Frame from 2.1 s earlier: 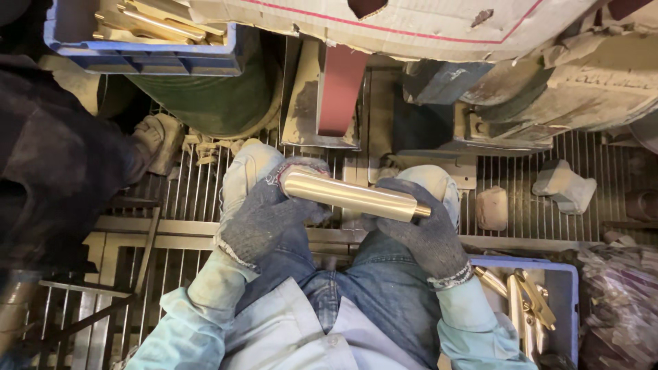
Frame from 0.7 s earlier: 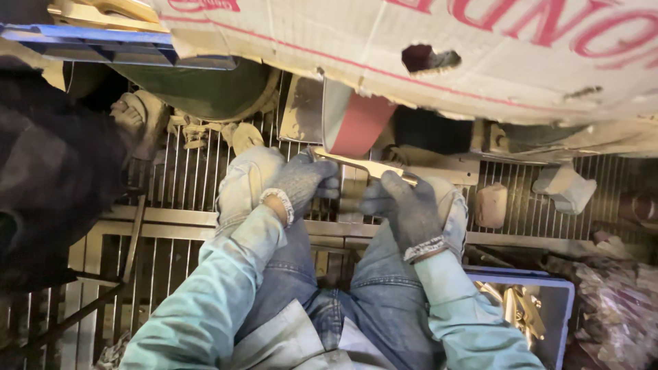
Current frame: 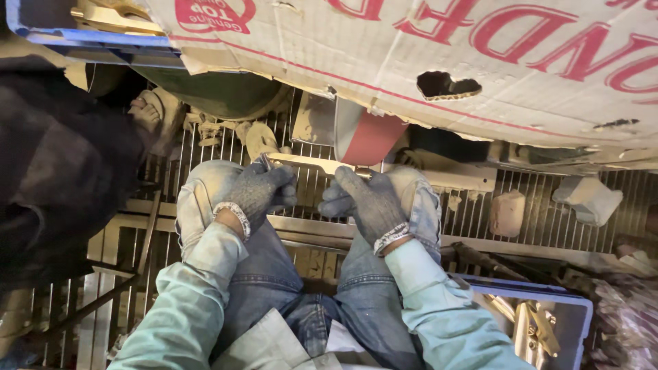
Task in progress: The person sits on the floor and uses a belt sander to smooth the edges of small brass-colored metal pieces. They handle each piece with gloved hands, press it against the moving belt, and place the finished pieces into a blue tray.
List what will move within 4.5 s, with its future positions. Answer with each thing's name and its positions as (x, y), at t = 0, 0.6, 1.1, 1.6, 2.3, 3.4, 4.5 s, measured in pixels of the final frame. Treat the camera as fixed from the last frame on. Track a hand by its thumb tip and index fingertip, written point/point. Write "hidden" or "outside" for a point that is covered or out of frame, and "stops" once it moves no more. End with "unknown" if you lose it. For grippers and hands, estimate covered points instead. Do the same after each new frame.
brass door handle: (319, 164) (379, 188) (317, 185) (160, 24) (178, 38) stops
left hand: (289, 168)/(289, 170) (351, 185)/(353, 191) (267, 147)/(290, 171) (163, 66)/(182, 59) (329, 210)/(337, 206) (339, 210)/(347, 209) (306, 197)/(322, 199)
right hand: (345, 171)/(336, 179) (408, 218)/(401, 202) (361, 238)/(362, 207) (357, 221)/(358, 206) (551, 297)/(557, 284) (531, 332)/(537, 327) (382, 223)/(380, 189)

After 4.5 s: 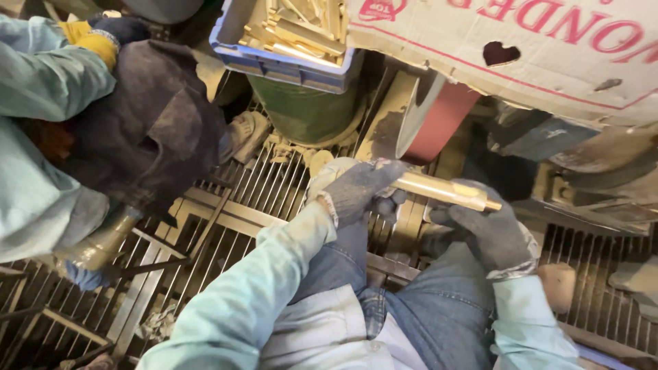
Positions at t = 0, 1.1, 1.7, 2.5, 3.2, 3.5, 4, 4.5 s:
brass door handle: (440, 189) (404, 167) (433, 179) (478, 205) (389, 168) (426, 185) (447, 191) (392, 173)
left hand: (397, 169)/(405, 179) (379, 165)/(378, 164) (405, 174)/(404, 175) (444, 198)/(445, 200) (361, 169)/(360, 174) (399, 178)/(398, 181) (419, 187)/(417, 189) (366, 174)/(366, 180)
right hand: (454, 208)/(453, 183) (425, 178)/(426, 178) (455, 192)/(454, 186) (500, 222)/(497, 207) (409, 176)/(404, 177) (449, 194)/(450, 194) (468, 202)/(454, 204) (416, 180)/(405, 183)

